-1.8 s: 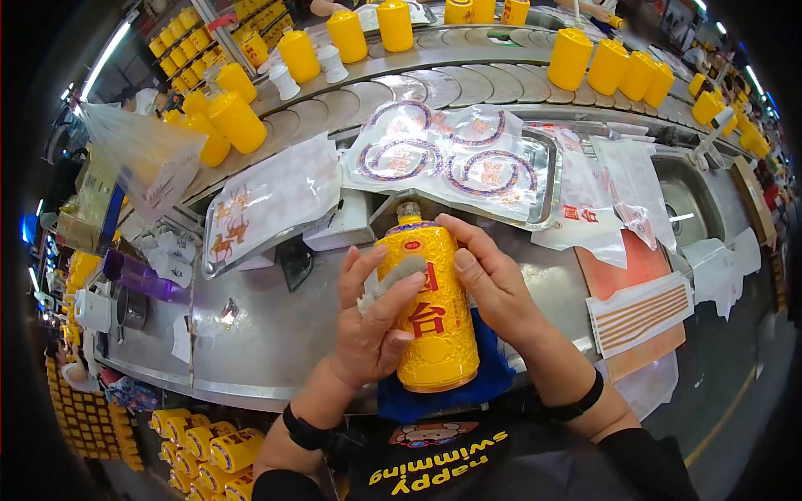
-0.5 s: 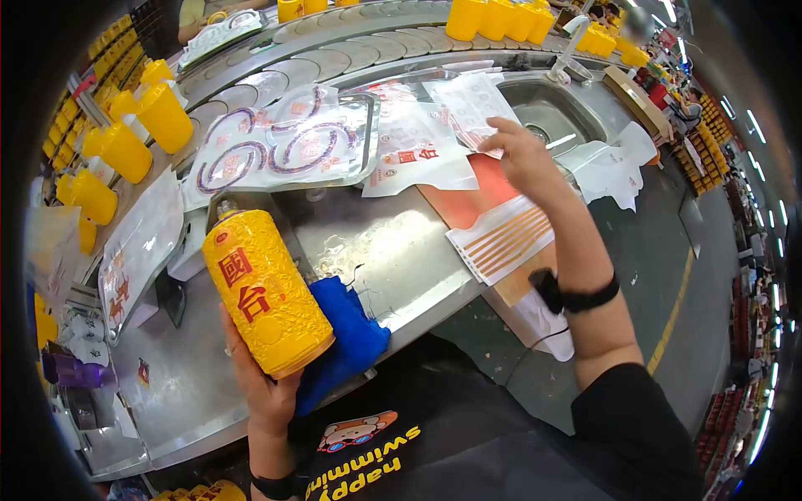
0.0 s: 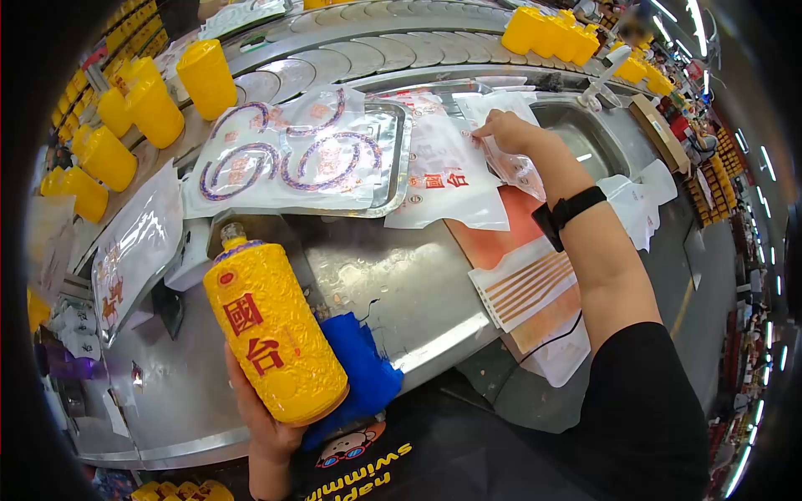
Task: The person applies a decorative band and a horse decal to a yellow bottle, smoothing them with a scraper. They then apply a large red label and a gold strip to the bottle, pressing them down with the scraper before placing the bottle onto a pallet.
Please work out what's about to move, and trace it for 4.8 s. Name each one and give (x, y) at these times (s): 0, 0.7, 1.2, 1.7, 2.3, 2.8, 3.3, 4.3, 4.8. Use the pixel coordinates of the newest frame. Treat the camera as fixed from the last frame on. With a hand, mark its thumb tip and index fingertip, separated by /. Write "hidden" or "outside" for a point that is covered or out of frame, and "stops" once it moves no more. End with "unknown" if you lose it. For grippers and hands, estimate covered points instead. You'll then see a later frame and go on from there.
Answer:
yellow embossed bottle: (273, 331) (273, 330) (273, 331) (273, 331) (279, 332) (266, 348) stops
small decal with round emblem: hidden hidden hidden hidden hidden (289, 404) (288, 387) stops
left hand: (309, 413)/(230, 337) (314, 412)/(227, 341) (305, 420)/(223, 341) (306, 413)/(224, 341) (318, 403)/(241, 336) (292, 431)/(229, 340) (282, 407)/(231, 335) (281, 408)/(227, 335) (274, 410)/(226, 336)
right hand: (498, 136)/(474, 137) (537, 161)/(517, 159) (534, 170)/(514, 162) (536, 142)/(548, 146) (451, 103)/(452, 102) (302, 389)/(296, 377) (298, 373)/(302, 364) (313, 386)/(321, 350) (318, 385)/(324, 350)

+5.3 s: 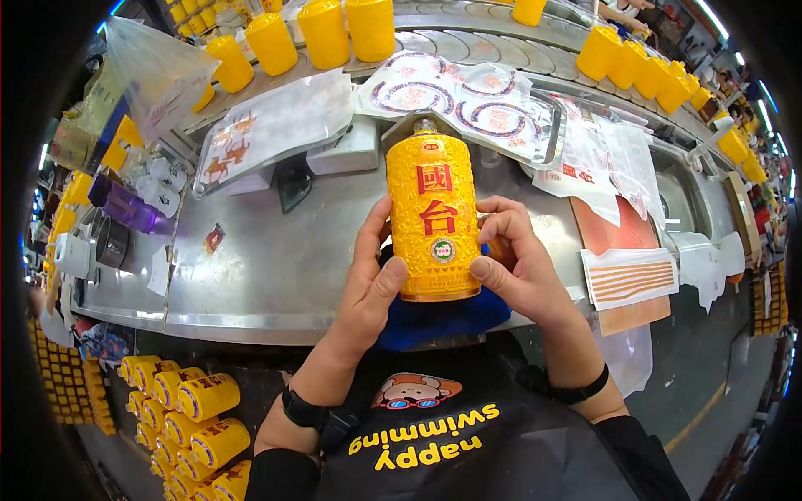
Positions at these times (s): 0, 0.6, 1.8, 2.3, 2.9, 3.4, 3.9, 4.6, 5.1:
flat orange scraper: (500, 250) (499, 253) (479, 278) (500, 270) (528, 260) (515, 255) (502, 268) (486, 284) (493, 279)
left hand: (403, 261)/(390, 200) (417, 268)/(390, 199) (428, 270)/(390, 200) (392, 266)/(387, 210) (442, 314)/(447, 256) (448, 298)/(483, 292) (438, 298)/(401, 222) (443, 301)/(394, 224) (432, 279)/(391, 209)
right hand: (471, 264)/(482, 240) (467, 269)/(482, 240) (481, 241)/(491, 229) (444, 327)/(441, 318) (533, 250)/(536, 236) (517, 242)/(519, 233) (453, 235)/(462, 226) (492, 259)/(491, 255) (498, 254)/(497, 248)

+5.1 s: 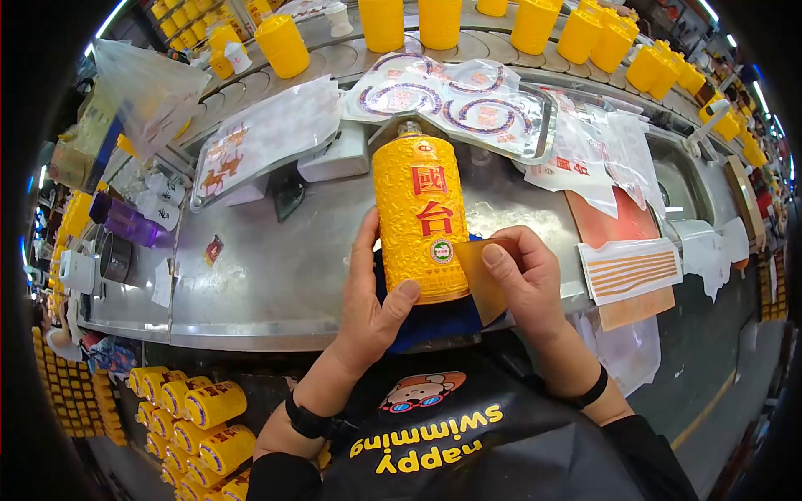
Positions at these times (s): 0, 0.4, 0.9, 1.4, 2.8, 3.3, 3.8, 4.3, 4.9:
flat orange scraper: (482, 278) (481, 285) (480, 275) (494, 246) (466, 214) (508, 238) hidden hidden (470, 255)
left hand: (417, 281)/(376, 213) (416, 288)/(375, 214) (427, 300)/(378, 216) (427, 293)/(375, 216) (426, 300)/(383, 191) (374, 129)/(406, 140) (431, 226)/(382, 163) (427, 228)/(380, 164) (429, 235)/(379, 162)
right hand: (485, 253)/(485, 247) (484, 259)/(487, 251) (477, 287)/(483, 262) (500, 220)/(500, 212) (457, 190)/(462, 189) (520, 222)/(510, 196) (482, 261)/(457, 236) (480, 261)/(456, 230) (477, 233)/(470, 211)

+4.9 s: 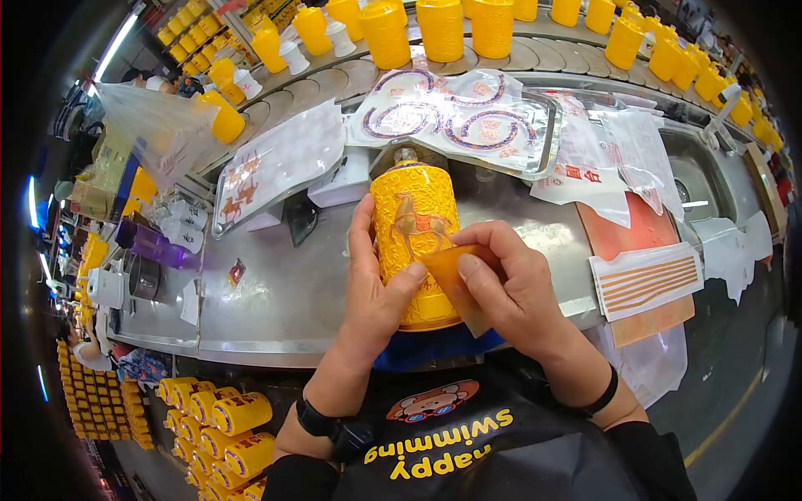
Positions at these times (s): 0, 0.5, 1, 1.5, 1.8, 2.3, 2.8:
yellow embossed bottle: (419, 243) (418, 243) (420, 243) (420, 243) (417, 247) (308, 413) outside
flat orange scraper: (460, 284) (482, 289) (485, 236) (463, 253) (502, 284) (508, 329) (341, 465)
left hand: (420, 266)/(374, 195) (449, 329)/(451, 278) (388, 307)/(373, 257) (353, 192)/(368, 184) (403, 144)/(428, 167) (249, 302)/(279, 280) outside
right hand: (467, 263)/(460, 241) (490, 264)/(484, 249) (487, 243)/(491, 222) (471, 266)/(467, 249) (512, 270)/(503, 247) (527, 310)/(508, 281) (327, 455)/(316, 458)

